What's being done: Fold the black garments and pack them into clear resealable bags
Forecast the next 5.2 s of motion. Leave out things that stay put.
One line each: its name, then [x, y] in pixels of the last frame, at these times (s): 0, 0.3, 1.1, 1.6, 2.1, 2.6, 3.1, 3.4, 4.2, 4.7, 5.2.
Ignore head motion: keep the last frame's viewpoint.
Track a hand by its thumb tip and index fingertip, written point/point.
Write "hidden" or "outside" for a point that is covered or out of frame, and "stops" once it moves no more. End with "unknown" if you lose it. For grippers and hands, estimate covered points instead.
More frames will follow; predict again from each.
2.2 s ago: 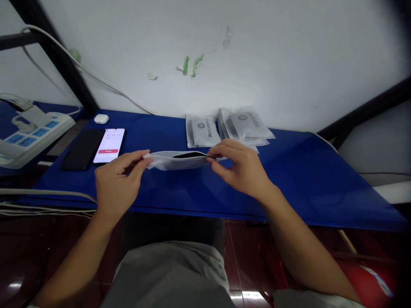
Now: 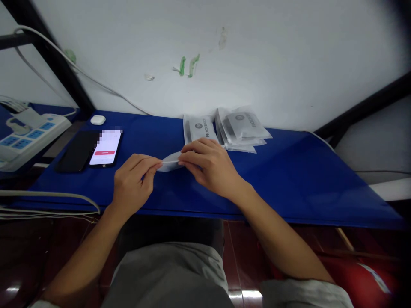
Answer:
frosted ROCKBROS resealable bag: [172, 162] [173, 158] [161, 174] [164, 172] [154, 159] [153, 137] [151, 128] stops
left hand: [158, 162]/[164, 164] [147, 160]/[153, 162] [149, 184]/[154, 181] [174, 183]/[175, 164] [169, 164]/[163, 148] [168, 141]/[160, 130] [163, 131]/[156, 122] [163, 129]/[156, 120] [165, 131]/[158, 122] [164, 132]/[158, 123] [186, 144]/[187, 134]
right hand: [183, 160]/[178, 163] [192, 157]/[189, 160] [200, 172]/[194, 170] [203, 169]/[197, 166] [204, 172]/[198, 169] [204, 173]/[198, 171] [205, 173]/[199, 172] [205, 173]/[199, 172] [205, 172]/[199, 172] [205, 172]/[199, 172] [206, 161]/[200, 158]

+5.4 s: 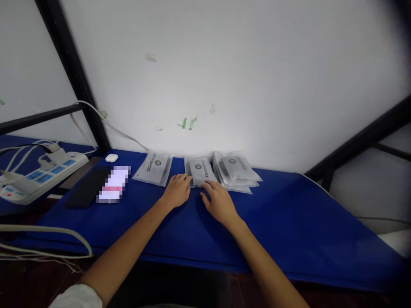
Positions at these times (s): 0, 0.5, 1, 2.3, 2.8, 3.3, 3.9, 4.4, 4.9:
frosted ROCKBROS resealable bag: [200, 170] [199, 176] [195, 188] [187, 197] [182, 199] stops
left hand: [188, 185]/[192, 179] [188, 194]/[190, 194] [187, 213]/[194, 214] [200, 222]/[200, 229] [196, 223]/[197, 227] [194, 217]/[195, 221] [189, 215]/[194, 218] [204, 217]/[203, 218] [204, 217]/[203, 219]
right hand: [203, 193]/[199, 185] [197, 196]/[197, 193] [195, 215]/[198, 215] [211, 226]/[207, 224] [207, 228]/[203, 224] [208, 219]/[203, 220] [214, 215]/[208, 217] stops

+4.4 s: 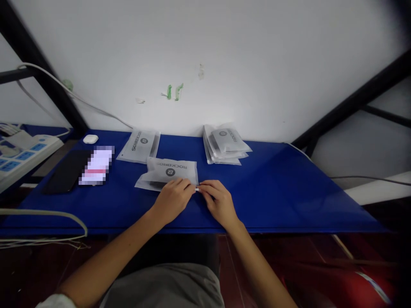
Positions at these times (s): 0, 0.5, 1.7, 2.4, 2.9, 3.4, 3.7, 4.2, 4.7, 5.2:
frosted ROCKBROS resealable bag: [169, 175] [170, 175] [174, 174] [174, 174] [176, 175] [175, 178] [176, 180] [179, 187] [182, 195] [181, 190]
left hand: [193, 190]/[193, 191] [194, 189]/[193, 191] [167, 188]/[170, 190] [159, 189]/[163, 190] [147, 193]/[150, 192] [154, 173]/[152, 164] [155, 174]/[153, 163] [156, 177]/[154, 167] [154, 175]/[155, 177] [152, 165]/[155, 166]
right hand: [203, 189]/[197, 189] [204, 189]/[198, 190] [205, 187]/[200, 190] [206, 186]/[201, 189] [209, 186]/[203, 187] [198, 188]/[195, 182] [197, 183]/[198, 190] [200, 174]/[200, 172] [203, 175]/[204, 175] [210, 170]/[210, 172]

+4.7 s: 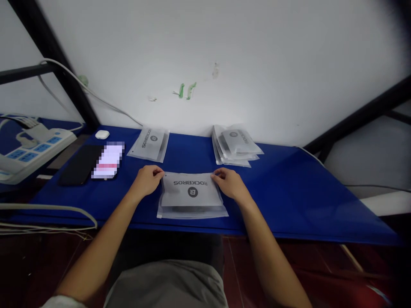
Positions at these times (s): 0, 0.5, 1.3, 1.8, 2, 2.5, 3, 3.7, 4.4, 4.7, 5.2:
frosted ROCKBROS resealable bag: [191, 194] [194, 191] [210, 178] [186, 146] [159, 141] [141, 152] [139, 157] [124, 172] [124, 176] stops
black fabric garment: hidden hidden [191, 200] [188, 185] [188, 185] [188, 185] [188, 185] [188, 185] [187, 184] [196, 187] [181, 183]
left hand: [163, 173]/[165, 175] [164, 163]/[166, 165] [164, 148]/[167, 149] [135, 130]/[136, 131] [112, 139]/[112, 139] [151, 169]/[149, 159] [151, 173]/[151, 172] [146, 182]/[145, 175] [181, 198]/[187, 189] [198, 197]/[198, 198] [162, 176]/[161, 163]
right hand: [212, 175]/[213, 176] [220, 171]/[221, 173] [242, 157]/[243, 158] [233, 164]/[231, 161] [215, 174]/[211, 172] [207, 179]/[202, 177] [205, 181]/[200, 179] [204, 182]/[199, 180] [204, 185]/[199, 182] [219, 183]/[214, 178] [196, 194]/[194, 189]

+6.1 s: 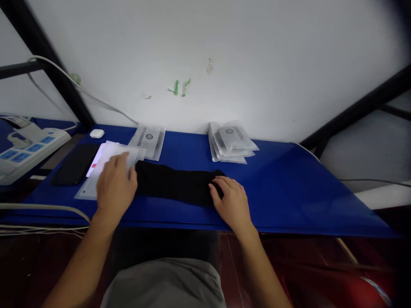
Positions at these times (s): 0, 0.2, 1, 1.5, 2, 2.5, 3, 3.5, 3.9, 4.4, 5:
black fabric garment: [178, 184] [181, 185] [185, 182] [184, 181] [184, 179] [185, 183] [185, 182] [185, 182] [186, 177] [181, 186] [182, 182]
left hand: [135, 167]/[134, 154] [165, 181]/[169, 168] [169, 177]/[170, 169] [174, 180]/[174, 171] [173, 187]/[175, 184] [167, 171]/[170, 165] [164, 170]/[161, 170] [154, 169]/[155, 170] [152, 159]/[155, 160] [152, 167]/[154, 173] [175, 182]/[172, 175]
right hand: [211, 184]/[209, 182] [209, 183]/[204, 176] [213, 180]/[214, 170] [206, 181]/[205, 174] [203, 191]/[198, 186] [212, 176]/[212, 169] [212, 172]/[214, 172] [219, 175]/[216, 173] [222, 169]/[219, 168] [229, 177]/[226, 176] [206, 181]/[206, 175]

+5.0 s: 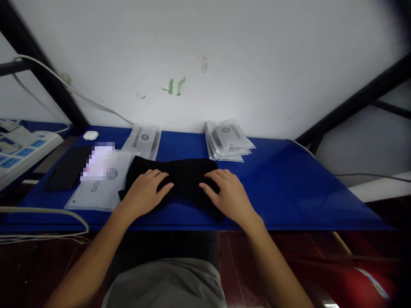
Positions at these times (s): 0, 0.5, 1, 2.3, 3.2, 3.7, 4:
black fabric garment: [179, 182] [178, 181] [181, 190] [180, 195] [178, 183] stops
left hand: [172, 183]/[169, 176] [173, 192]/[171, 185] [158, 191]/[159, 194] [166, 196]/[161, 178] unknown
right hand: [203, 181]/[203, 175] [193, 183]/[190, 183] [209, 194]/[202, 197] [203, 187]/[197, 174] [193, 184]/[192, 168] stops

